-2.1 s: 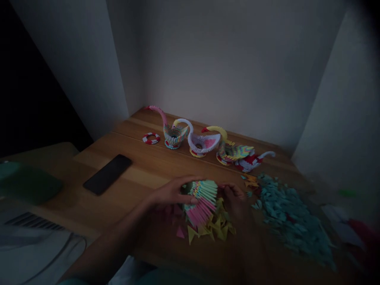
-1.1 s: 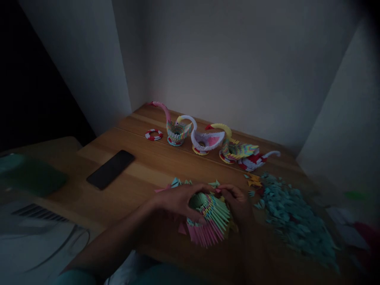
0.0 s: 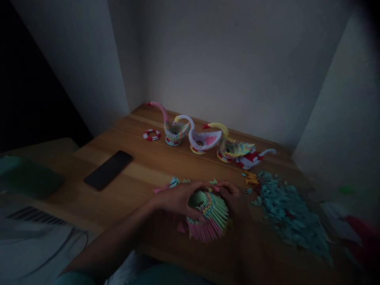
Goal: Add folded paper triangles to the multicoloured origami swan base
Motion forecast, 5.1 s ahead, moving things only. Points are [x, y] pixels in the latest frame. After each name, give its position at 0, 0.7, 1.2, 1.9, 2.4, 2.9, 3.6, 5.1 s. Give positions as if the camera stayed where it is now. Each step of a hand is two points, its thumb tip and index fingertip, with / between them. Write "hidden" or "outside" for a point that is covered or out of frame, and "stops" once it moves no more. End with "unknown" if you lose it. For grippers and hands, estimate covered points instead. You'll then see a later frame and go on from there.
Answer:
multicoloured origami swan base: [208, 215] [207, 214] [199, 181] [201, 182] [201, 179] stops
left hand: [204, 224]/[214, 188] [205, 224]/[214, 189] [198, 181]/[195, 164] [201, 187]/[198, 165] [201, 188]/[198, 166] [200, 189]/[200, 167] [199, 186]/[205, 179] [197, 185]/[203, 179]

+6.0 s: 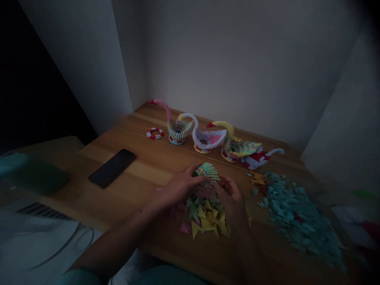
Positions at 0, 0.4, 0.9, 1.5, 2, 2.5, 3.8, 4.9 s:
multicoloured origami swan base: [205, 179] [206, 177] [206, 179] [206, 177] [209, 177] [208, 178] [208, 175] [204, 170]
left hand: [202, 187]/[209, 180] [201, 185]/[208, 178] [201, 186]/[209, 180] [203, 182]/[208, 175] [207, 198]/[213, 171] [207, 196]/[212, 170] [208, 191]/[207, 161] [205, 179]/[197, 156]
right hand: [214, 183]/[218, 176] [220, 182]/[215, 181] [214, 184]/[213, 185] [219, 180]/[211, 180] [220, 180]/[213, 180] [216, 181]/[209, 180] [222, 179]/[210, 180] [216, 182]/[211, 176]

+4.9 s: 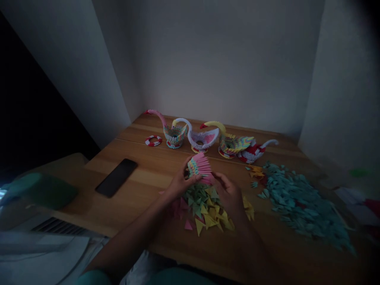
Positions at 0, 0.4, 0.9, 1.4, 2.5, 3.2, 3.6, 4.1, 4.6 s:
multicoloured origami swan base: [200, 169] [202, 168] [204, 166] [202, 171] [201, 170] [203, 175] [200, 174] [199, 176] [173, 154]
left hand: [200, 176]/[192, 157] [201, 176]/[195, 157] [202, 175]/[194, 158] [201, 175]/[194, 160] [203, 177]/[198, 161] [195, 172]/[203, 164] [191, 167]/[202, 170] [192, 171]/[201, 166] [160, 149]/[175, 147]
right hand: [211, 177]/[207, 173] [215, 178]/[214, 176] [212, 175]/[209, 174] [212, 178]/[209, 175] [209, 176]/[207, 177] [206, 188]/[203, 178] [210, 192]/[205, 173] [210, 182]/[206, 176] [193, 194]/[188, 191]

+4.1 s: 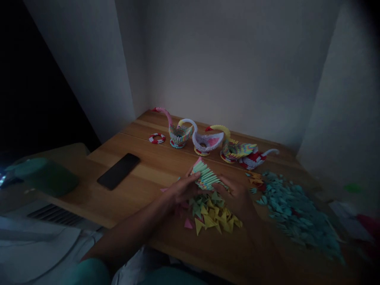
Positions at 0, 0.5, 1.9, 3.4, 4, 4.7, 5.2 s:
multicoloured origami swan base: [204, 176] [178, 152] [187, 158] [200, 170] [203, 175] stops
pink folded paper triangle: hidden hidden [219, 180] [227, 182] [224, 181] [221, 181] [220, 182]
left hand: [199, 170]/[205, 166] [166, 146]/[182, 146] [179, 153]/[188, 154] [198, 170]/[194, 156] [208, 185]/[202, 159] [209, 190]/[204, 160] [210, 191]/[205, 160]
right hand: [215, 182]/[210, 176] [196, 193]/[190, 190] [218, 180]/[220, 181] [227, 178]/[226, 181] [226, 180]/[222, 179] [224, 179]/[218, 179] [221, 181]/[218, 181]

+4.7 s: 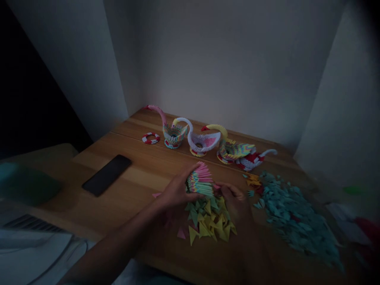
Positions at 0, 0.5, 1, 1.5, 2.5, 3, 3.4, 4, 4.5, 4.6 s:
multicoloured origami swan base: [200, 180] [200, 180] [207, 208] [209, 217] [210, 217] [210, 216] [208, 216] [200, 186] [199, 183] [199, 183]
pink folded paper triangle: [217, 187] [216, 188] [225, 186] [221, 188] [220, 193] [220, 191] [217, 191] [224, 185] [214, 188] [214, 188]
left hand: [203, 198]/[199, 164] [204, 198]/[200, 164] [203, 227]/[215, 185] [199, 239]/[217, 189] [203, 237]/[221, 194] [203, 236]/[220, 190] [203, 236]/[218, 194] [202, 204]/[201, 168] [201, 199]/[198, 165] [202, 199]/[198, 165]
right hand: [220, 185]/[214, 184] [217, 186]/[214, 186] [230, 184]/[226, 184] [221, 187]/[220, 188] [219, 190]/[220, 191] [219, 188]/[220, 189] [217, 189]/[218, 190] [227, 183]/[225, 184] [218, 186]/[216, 188] [218, 186]/[216, 188]

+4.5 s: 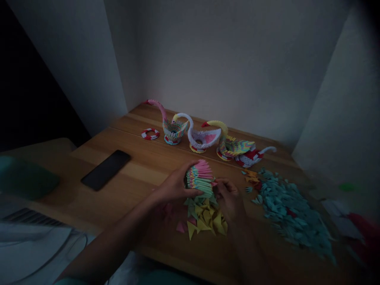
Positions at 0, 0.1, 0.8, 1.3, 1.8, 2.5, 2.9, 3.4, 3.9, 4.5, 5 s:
multicoloured origami swan base: [199, 178] [199, 178] [200, 175] [200, 176] [200, 178] [200, 177] [200, 177] [200, 177] [201, 177] [188, 165] [180, 160]
right hand: [218, 182]/[216, 183] [218, 182]/[215, 183] [218, 180]/[216, 183] [216, 181]/[215, 183] [215, 182]/[215, 183] [212, 185]/[212, 182] [211, 187]/[211, 185] [210, 189]/[211, 187] [211, 188]/[211, 185] [219, 180]/[216, 179] [221, 181]/[214, 180]

